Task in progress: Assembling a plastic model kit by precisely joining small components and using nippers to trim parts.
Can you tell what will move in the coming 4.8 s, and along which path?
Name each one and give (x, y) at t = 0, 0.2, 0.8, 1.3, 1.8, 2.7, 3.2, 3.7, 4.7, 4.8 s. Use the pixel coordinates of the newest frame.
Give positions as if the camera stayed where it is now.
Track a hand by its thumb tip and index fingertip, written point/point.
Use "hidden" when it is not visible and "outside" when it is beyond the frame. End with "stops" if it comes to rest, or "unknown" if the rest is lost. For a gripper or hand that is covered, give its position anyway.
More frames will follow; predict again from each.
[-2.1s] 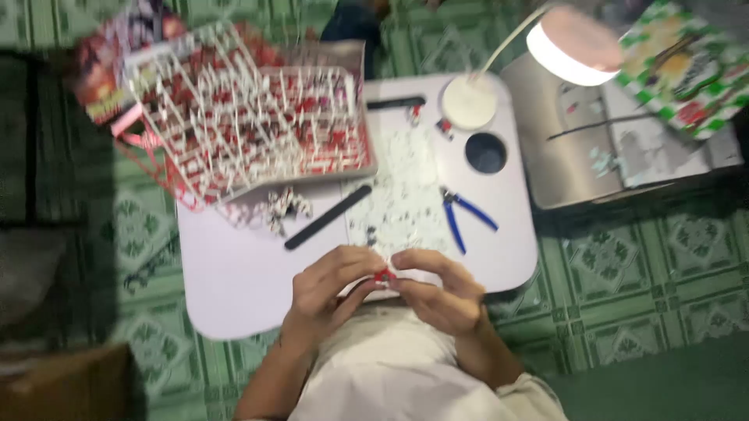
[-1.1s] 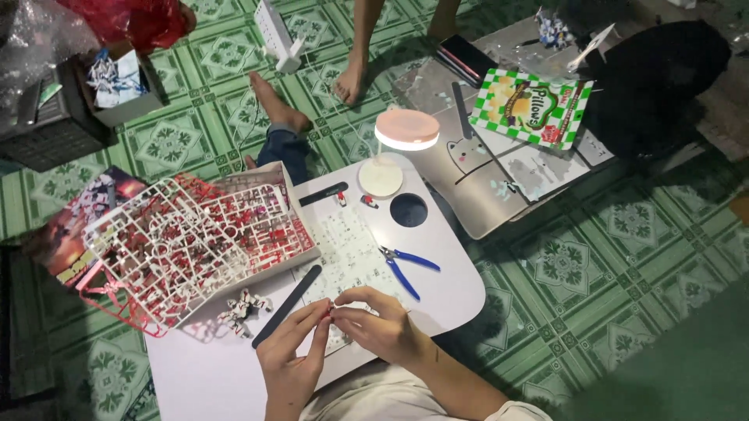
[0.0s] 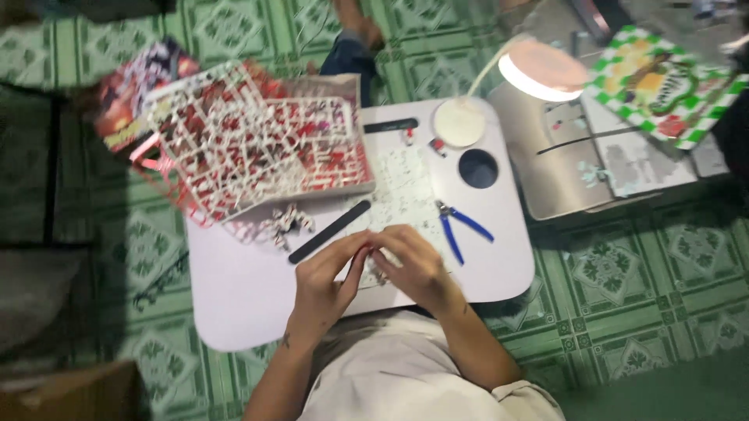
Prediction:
left hand: (368, 249)/(374, 236) (366, 255)/(372, 239) (370, 257)/(374, 243) (369, 255)/(371, 251) (358, 251)/(360, 235) (354, 246)/(356, 227) (367, 252)/(366, 240) (365, 246)/(368, 234) (369, 262)/(366, 261) (371, 263)/(363, 263)
right hand: (372, 246)/(368, 234) (371, 251)/(373, 229) (369, 247)/(355, 237) (370, 242)/(354, 239) (377, 251)/(362, 231) (366, 250)/(368, 239) (368, 252)/(368, 247) (374, 241)/(370, 241) (373, 254)/(375, 255) (370, 263)/(374, 258)

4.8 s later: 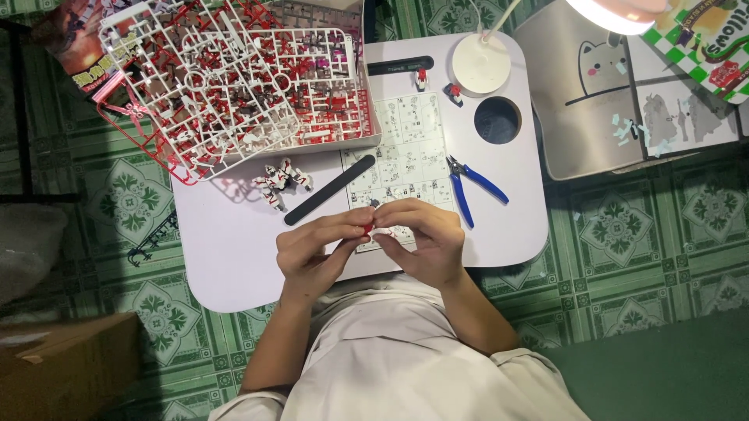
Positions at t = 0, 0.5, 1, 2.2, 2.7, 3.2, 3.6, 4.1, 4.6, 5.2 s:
small red and grey model part: (369, 227) (372, 236) (368, 236) (372, 228) hidden hidden hidden (352, 212) (371, 252) (376, 267)
left hand: (373, 232)/(364, 232) (372, 239)/(368, 242) (368, 240)/(363, 240) (373, 227)/(377, 218) (370, 221)/(370, 223) (367, 217)/(372, 220) (366, 214)/(369, 213) (356, 216)/(352, 201) (374, 257)/(370, 247) (383, 278)/(375, 257)
right hand: (371, 231)/(376, 227) (379, 226)/(385, 241) (377, 233)/(394, 257) (373, 221)/(368, 215) (374, 214)/(362, 213) (372, 210)/(358, 207) (372, 211)/(361, 203) (387, 215)/(380, 209) (389, 264)/(392, 259) (388, 265)/(384, 273)

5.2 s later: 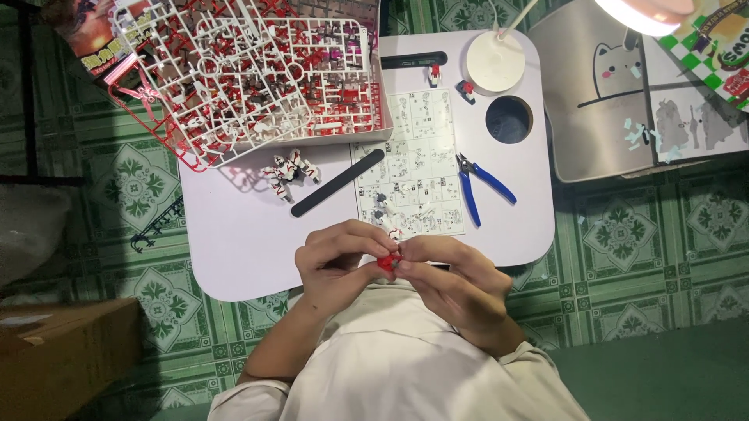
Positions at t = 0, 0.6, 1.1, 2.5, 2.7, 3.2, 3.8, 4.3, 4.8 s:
small red and grey model part: (389, 262) (390, 268) (391, 266) (396, 263) (397, 267) (398, 259) (409, 257) (407, 263) (407, 267)
left hand: (394, 273)/(387, 252) (397, 272)/(394, 262) (397, 267)/(397, 259) (394, 262)/(396, 256) (397, 261)/(399, 260) (392, 258)/(401, 248) (397, 263)/(395, 255) (395, 259)/(396, 258) (396, 255)/(399, 257)
right hand: (402, 260)/(399, 268) (406, 261)/(401, 275) (405, 261)/(400, 271) (400, 257)/(403, 259) (404, 255)/(405, 266) (399, 261)/(407, 261) (400, 254)/(415, 250) (387, 277)/(398, 256) (389, 269)/(403, 259)

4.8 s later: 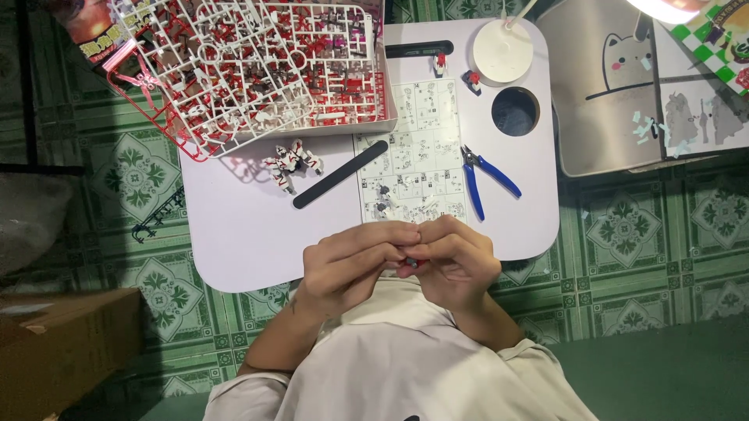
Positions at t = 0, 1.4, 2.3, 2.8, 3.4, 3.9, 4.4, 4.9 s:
small red and grey model part: (410, 262) (412, 268) (405, 246) (394, 263) (402, 277) (403, 294) (410, 302) (420, 291)
left hand: (399, 250)/(401, 252) (407, 267)/(403, 257) (400, 243)/(401, 238) (395, 303)/(427, 232) (399, 313)/(418, 233) (394, 326)/(433, 288) (404, 334)/(436, 301) (414, 330)/(410, 267)
right hand: (392, 264)/(406, 253) (404, 268)/(417, 262) (384, 248)/(387, 227) (376, 269)/(375, 257) (382, 279)/(384, 262) (370, 297)/(373, 273) (386, 307)/(382, 282) (395, 293)/(393, 294)

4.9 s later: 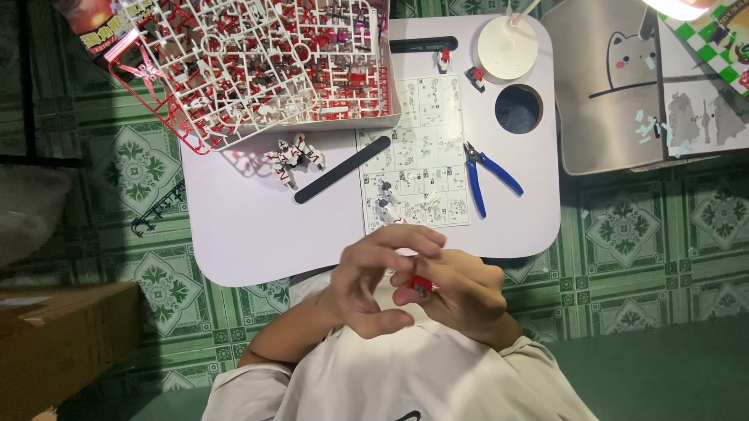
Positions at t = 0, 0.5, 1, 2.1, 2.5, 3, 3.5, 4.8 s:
small red and grey model part: (421, 287) (417, 278) (414, 278) (416, 281) (414, 283) (410, 291) (404, 286) (401, 300)
left hand: (416, 325)/(412, 262) (413, 295)/(405, 272) (403, 272)/(401, 270) (405, 274)/(404, 273) (403, 288)/(405, 289) (411, 288)/(411, 275) (409, 289)/(402, 271) (407, 307)/(398, 289)
right hand: (397, 288)/(394, 289) (391, 289)/(410, 265) (403, 280)/(408, 271) (418, 276)/(416, 274) (428, 284)/(428, 285) (420, 277)/(417, 290) (418, 279)/(407, 286) (424, 311)/(418, 309)

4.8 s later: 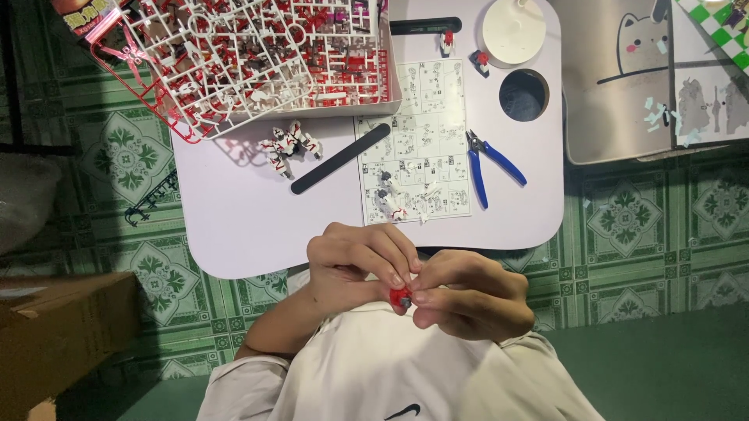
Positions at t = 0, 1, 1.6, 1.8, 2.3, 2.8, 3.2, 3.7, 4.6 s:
small red and grey model part: (400, 298) (405, 313) (406, 305) stops
right hand: (424, 310)/(418, 308) (421, 325)/(421, 320) (426, 308)/(426, 315) (422, 312)/(429, 308) (415, 306)/(425, 306) (419, 314)/(429, 310) (418, 308)/(427, 306) (415, 311)/(422, 310) (423, 310)/(424, 308)

